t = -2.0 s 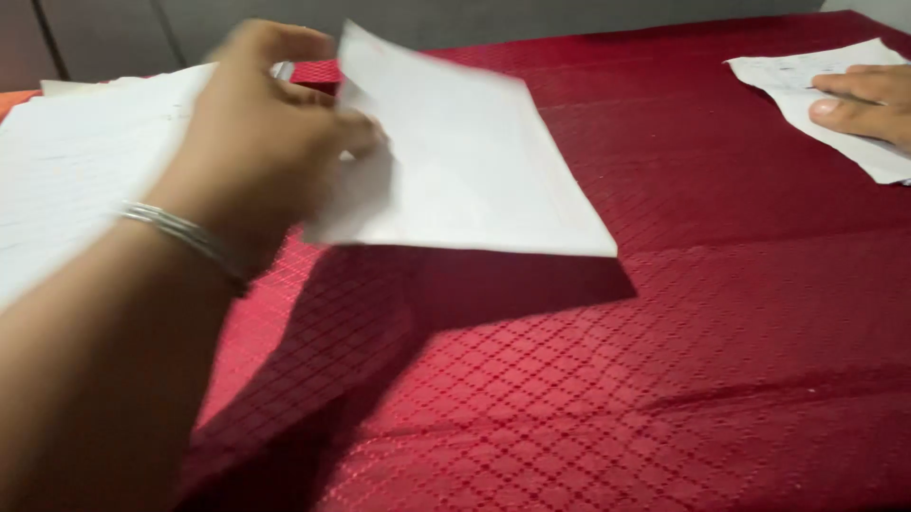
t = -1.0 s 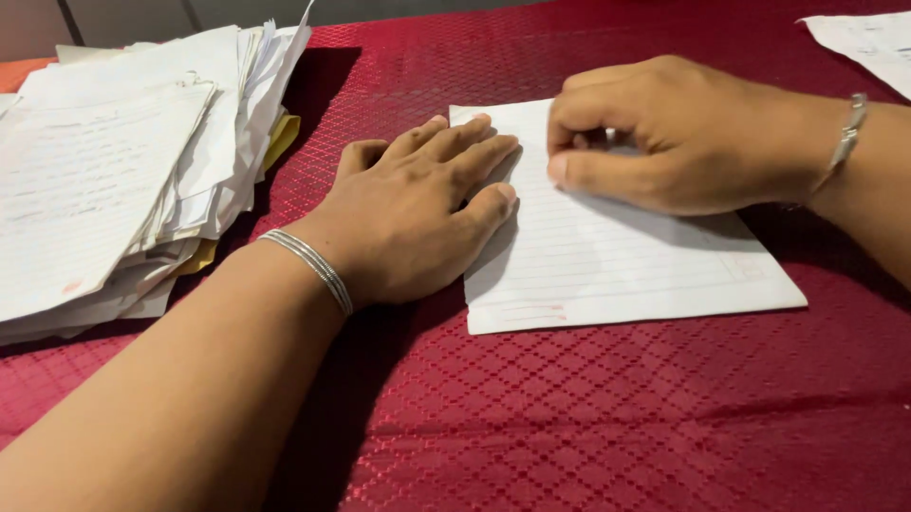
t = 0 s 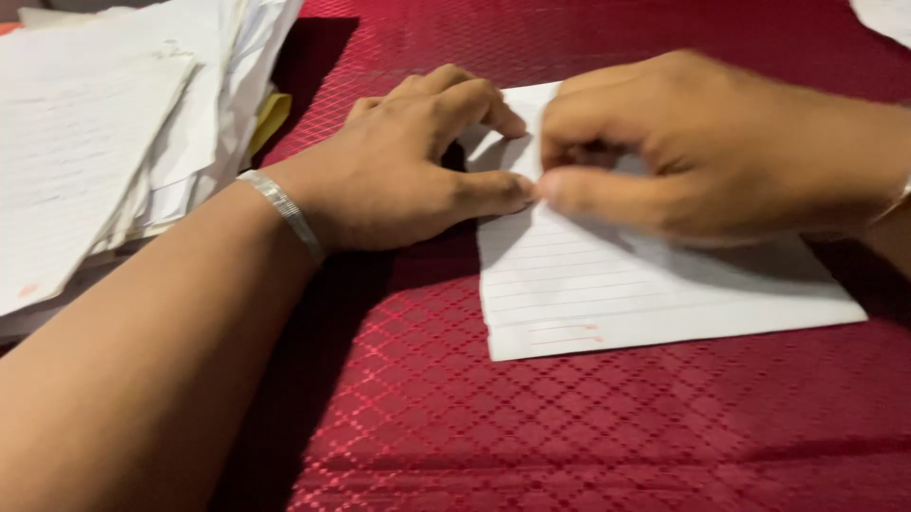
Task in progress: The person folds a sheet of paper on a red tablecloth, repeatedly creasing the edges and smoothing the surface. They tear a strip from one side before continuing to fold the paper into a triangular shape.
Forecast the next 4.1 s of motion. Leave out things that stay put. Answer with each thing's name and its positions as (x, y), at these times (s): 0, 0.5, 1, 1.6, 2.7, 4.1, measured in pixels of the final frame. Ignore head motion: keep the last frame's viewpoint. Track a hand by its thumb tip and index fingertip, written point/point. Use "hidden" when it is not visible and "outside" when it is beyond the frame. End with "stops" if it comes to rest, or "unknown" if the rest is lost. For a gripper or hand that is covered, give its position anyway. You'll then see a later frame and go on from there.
white lined sheet of paper with a torn edge: (626, 230) (627, 231) (620, 219) (614, 209) (580, 209) (583, 222)
left hand: (518, 200)/(506, 131) (522, 199)/(509, 130) (519, 195)/(506, 130) (519, 195)/(502, 129) (504, 184)/(504, 136) (507, 160)/(503, 123)
right hand: (568, 167)/(577, 148) (567, 182)/(577, 179) (584, 159)/(591, 157) (571, 167)/(577, 161) (581, 151)/(582, 140) (532, 161)/(543, 108)

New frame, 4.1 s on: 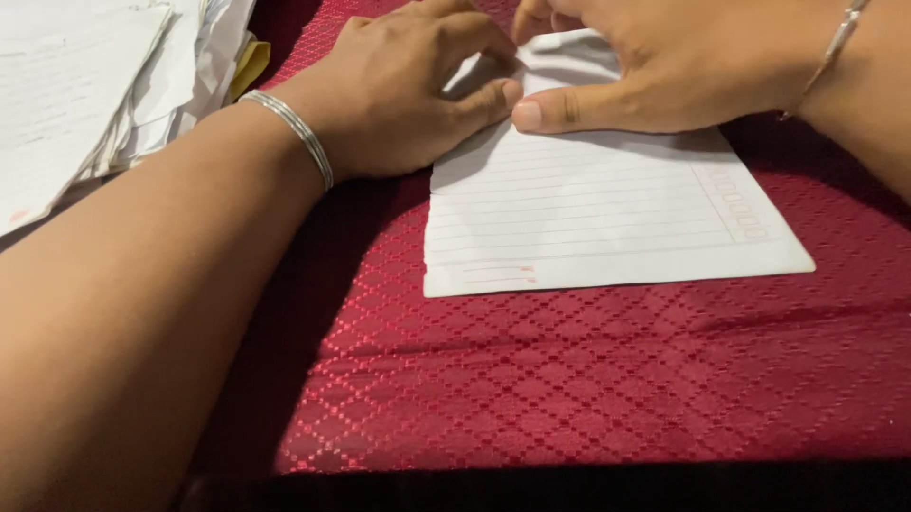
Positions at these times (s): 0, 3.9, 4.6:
white lined sheet of paper with a torn edge: (587, 159) (577, 134) (568, 135)
left hand: (508, 94)/(504, 59) (548, 38)/(528, 42) (485, 55)/(454, 49)
right hand: (533, 96)/(545, 42) (597, 122)/(597, 50) (600, 150)/(584, 15)

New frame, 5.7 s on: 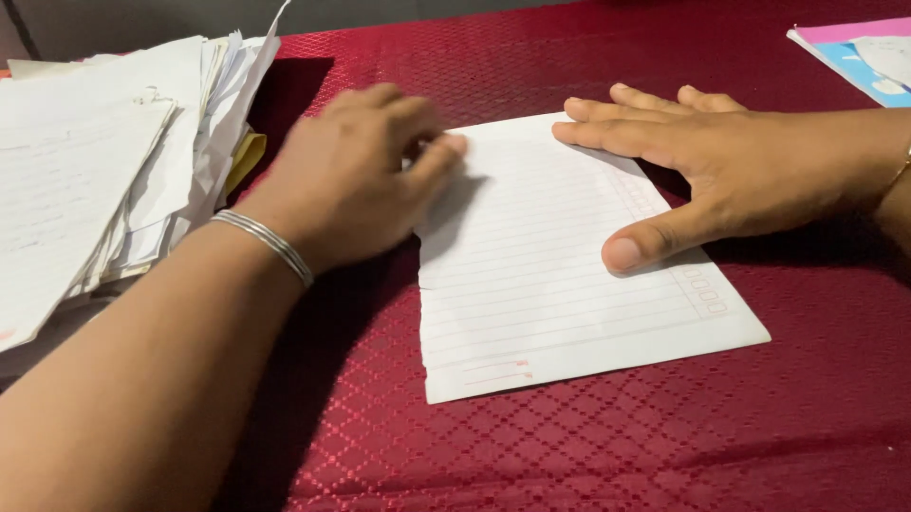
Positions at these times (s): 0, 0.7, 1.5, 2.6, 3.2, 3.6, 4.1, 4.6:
white lined sheet of paper with a torn edge: (552, 239) (553, 236) (559, 237) (533, 231) (535, 231) (544, 232) (543, 232) (539, 212)
left hand: (472, 155)/(444, 157) (420, 131)/(393, 135) (534, 202)/(517, 190) unknown
right hand: (619, 259)/(581, 134) (619, 262)/(580, 131) (622, 262)/(575, 130) (596, 265)/(553, 135) (603, 259)/(554, 138) (612, 260)/(561, 139) (610, 256)/(561, 140) (605, 242)/(549, 113)

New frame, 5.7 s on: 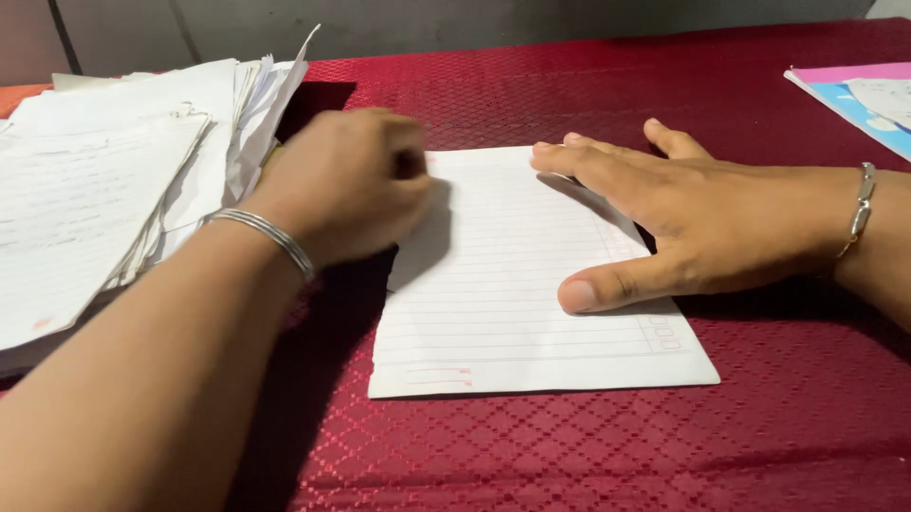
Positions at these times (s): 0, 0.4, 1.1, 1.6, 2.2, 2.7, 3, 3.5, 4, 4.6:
white lined sheet of paper with a torn edge: (524, 256) (518, 254) (535, 244) (541, 248) (551, 253) (549, 266) (551, 272) (539, 268) (535, 268) (531, 272)
left hand: (432, 185)/(418, 182) (492, 202)/(481, 191) (417, 165)/(405, 158) (454, 179)/(426, 171) (450, 184)/(421, 168) (495, 204)/(459, 205) (541, 231)/(509, 216) (516, 204)/(501, 193) (527, 205)/(511, 194) (472, 197)/(446, 190)
right hand: (581, 297)/(557, 161) (577, 297)/(531, 170) (584, 291)/(543, 167) (595, 288)/(548, 172) (603, 303)/(547, 174) (598, 323)/(547, 190) (603, 297)/(549, 155) (590, 304)/(540, 180) (583, 309)/(541, 180) (584, 313)/(533, 179)

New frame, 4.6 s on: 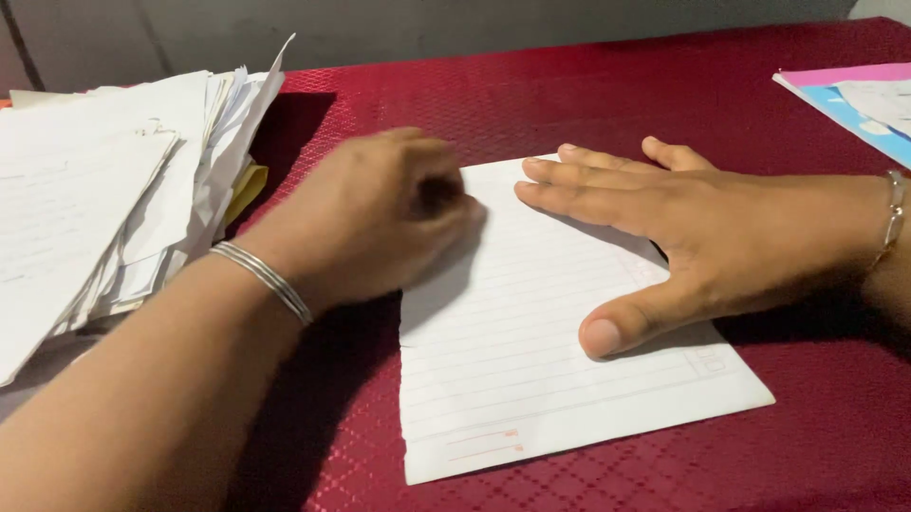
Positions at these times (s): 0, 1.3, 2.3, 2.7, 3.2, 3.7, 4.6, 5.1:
white lined sheet of paper with a torn edge: (541, 299) (552, 294) (541, 274) (541, 278) (551, 296) (546, 306) (552, 280) (558, 284)
left hand: (476, 219)/(447, 211) (466, 201)/(442, 192) (430, 196)/(404, 189) (517, 233)/(492, 223) (543, 238)/(526, 221) (569, 247)/(542, 245) (499, 207)/(468, 203) (528, 234)/(510, 220)
right hand: (601, 344)/(540, 195) (614, 345)/(546, 194) (597, 327)/(554, 184) (595, 328)/(558, 188) (589, 329)/(537, 195) (595, 328)/(553, 197) (603, 334)/(554, 181) (604, 330)/(551, 178)

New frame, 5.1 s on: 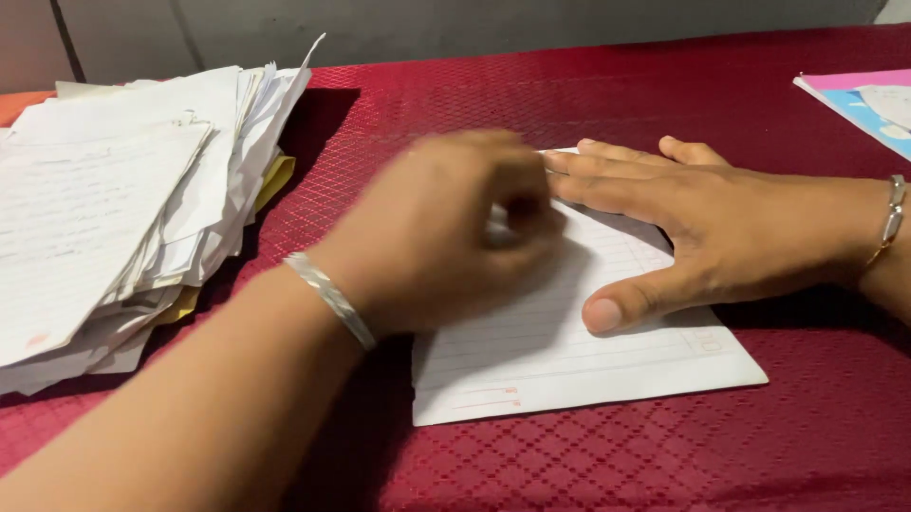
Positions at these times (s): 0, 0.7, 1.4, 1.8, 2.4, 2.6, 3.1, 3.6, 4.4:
white lined sheet of paper with a torn edge: (562, 277) (546, 268) (564, 265) (558, 263) (555, 269) (561, 275) (549, 275) stops
left hand: (533, 228)/(516, 215) (512, 216)/(494, 201) (454, 168)/(426, 171) (452, 176)/(428, 180) (435, 167)/(410, 173) (568, 234)/(531, 220) (535, 191)/(498, 189) (560, 217)/(518, 208) (435, 190)/(404, 202)

